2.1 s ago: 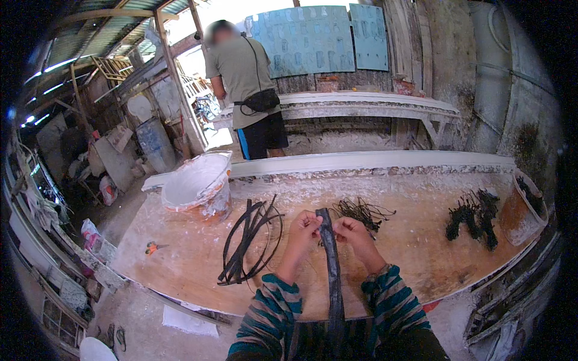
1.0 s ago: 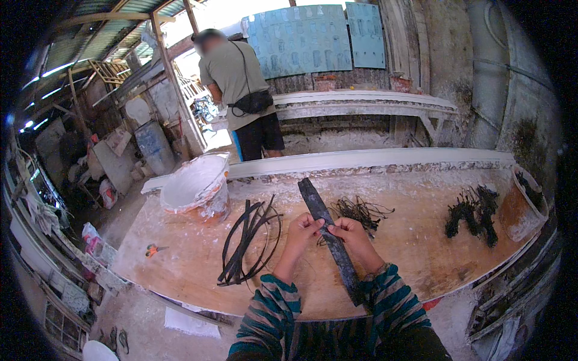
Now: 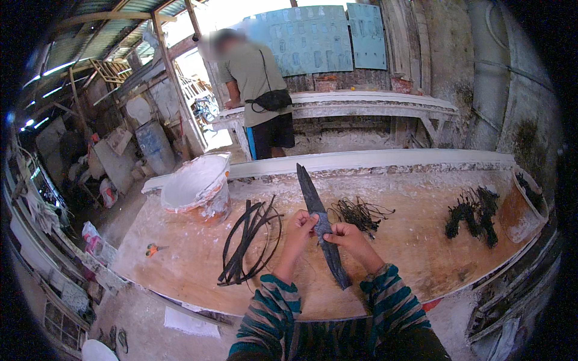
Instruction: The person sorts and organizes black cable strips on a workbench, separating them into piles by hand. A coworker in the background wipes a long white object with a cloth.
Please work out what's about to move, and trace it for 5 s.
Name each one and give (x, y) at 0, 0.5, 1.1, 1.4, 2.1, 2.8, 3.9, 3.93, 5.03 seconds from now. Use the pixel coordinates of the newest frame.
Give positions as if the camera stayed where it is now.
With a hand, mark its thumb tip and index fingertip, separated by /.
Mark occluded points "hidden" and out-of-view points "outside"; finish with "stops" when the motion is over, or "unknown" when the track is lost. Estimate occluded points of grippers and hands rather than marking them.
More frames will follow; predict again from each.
wide black plastic strip: (323, 227) (325, 228) (326, 232) (327, 228) (328, 228) (327, 231) (190, 202) (192, 199) (320, 240)
left hand: (317, 215)/(313, 220) (324, 221)/(319, 227) (331, 225)/(329, 227) (329, 225)/(326, 227) (332, 229)/(333, 224) (327, 225)/(331, 225) (174, 194)/(186, 190) (184, 194)/(194, 190) (321, 236)/(321, 233)
right hand: (326, 236)/(330, 239) (331, 229)/(331, 232) (337, 223)/(335, 225) (335, 227)/(335, 227) (334, 231)/(339, 231) (333, 229)/(333, 230) (332, 251)/(335, 248) (332, 250)/(335, 248) (326, 235)/(325, 236)

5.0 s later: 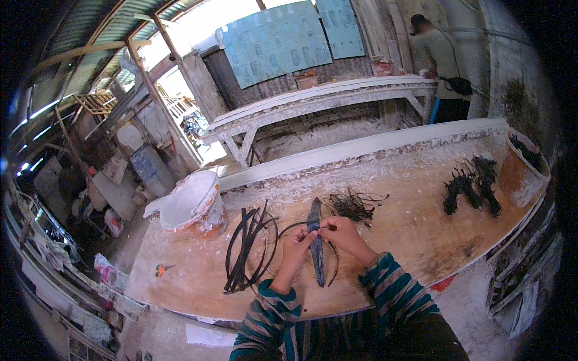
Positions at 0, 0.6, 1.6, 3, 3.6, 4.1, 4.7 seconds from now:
wide black plastic strip: (315, 237) (318, 237) (239, 232) (316, 240) (316, 238) (313, 232) (250, 229)
narrow long black strip: hidden hidden (326, 235) (333, 247) stops
left hand: (315, 233)/(315, 230) (317, 235)/(318, 232) (214, 229)/(218, 217) (313, 234)/(314, 228) (315, 235)/(315, 235) (303, 232)/(306, 227) (229, 227)/(232, 217)
right hand: (321, 231)/(320, 233) (320, 233)/(327, 233) (332, 235)/(337, 233) (319, 230)/(319, 232) (319, 237)/(325, 235) (324, 232)/(329, 232) (337, 231)/(343, 229)

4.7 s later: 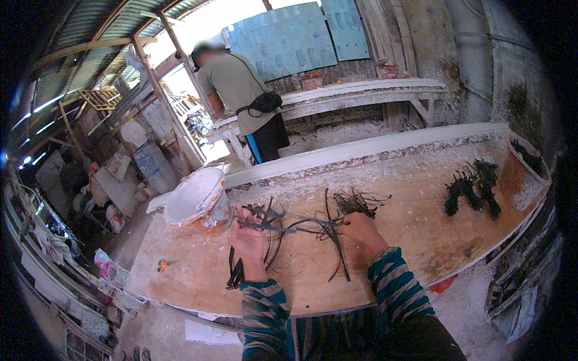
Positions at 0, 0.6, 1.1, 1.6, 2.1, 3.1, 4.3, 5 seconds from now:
wide black plastic strip: (255, 226) (241, 228) (299, 227) (295, 228) (280, 219) (290, 226) (326, 186) (326, 197)
left hand: (234, 222)/(237, 213) (225, 226)/(227, 216) (292, 231)/(296, 228) (282, 231)/(292, 224) (270, 220)/(280, 213) (290, 223)/(295, 220) (320, 217)/(323, 217) (326, 223)/(327, 219)
right hand: (340, 229)/(346, 228) (342, 233)/(348, 232) (336, 207)/(331, 209) (321, 229)/(313, 231) (320, 229)/(315, 221) (352, 197)/(349, 207) (338, 208)/(337, 206) (331, 218)/(331, 217)

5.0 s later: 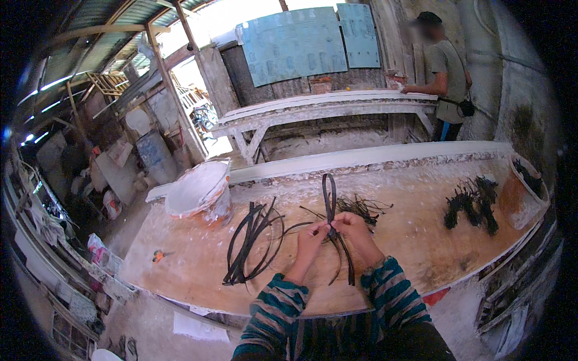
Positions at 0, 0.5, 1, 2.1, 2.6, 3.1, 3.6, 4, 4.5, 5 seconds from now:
wide black plastic strip: (330, 200) (330, 201) (327, 202) (308, 208) (304, 211) (301, 211) (320, 204) (320, 214) (323, 209) (321, 202)

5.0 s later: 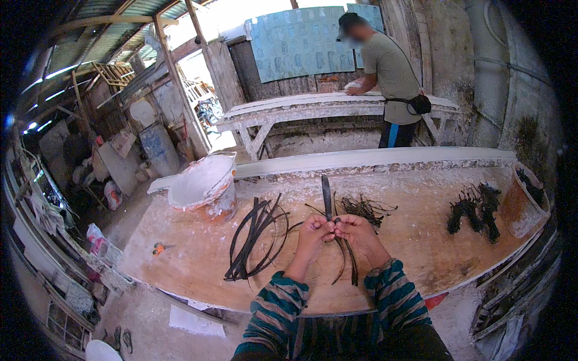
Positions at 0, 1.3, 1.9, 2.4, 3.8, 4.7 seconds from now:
wide black plastic strip: (327, 200) (332, 201) (327, 202) (334, 201) (333, 223) (331, 221)
left hand: (330, 222)/(326, 222) (329, 222)/(327, 221) (333, 225)/(330, 223) (328, 224)/(327, 221) (332, 224)/(324, 219) (332, 226)/(317, 213)

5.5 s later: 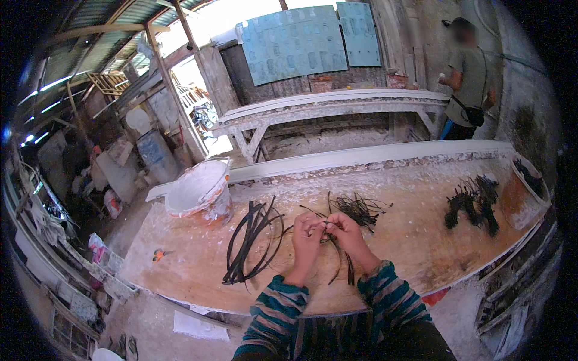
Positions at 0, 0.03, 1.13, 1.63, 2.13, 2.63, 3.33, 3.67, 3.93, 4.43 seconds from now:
left hand: (322, 224)/(316, 215) (322, 223)/(317, 216) (321, 222)/(321, 216) (325, 222)/(325, 219) (323, 222)/(323, 222) (323, 219)/(324, 220) (331, 223)/(333, 221) (331, 224)/(332, 223) stops

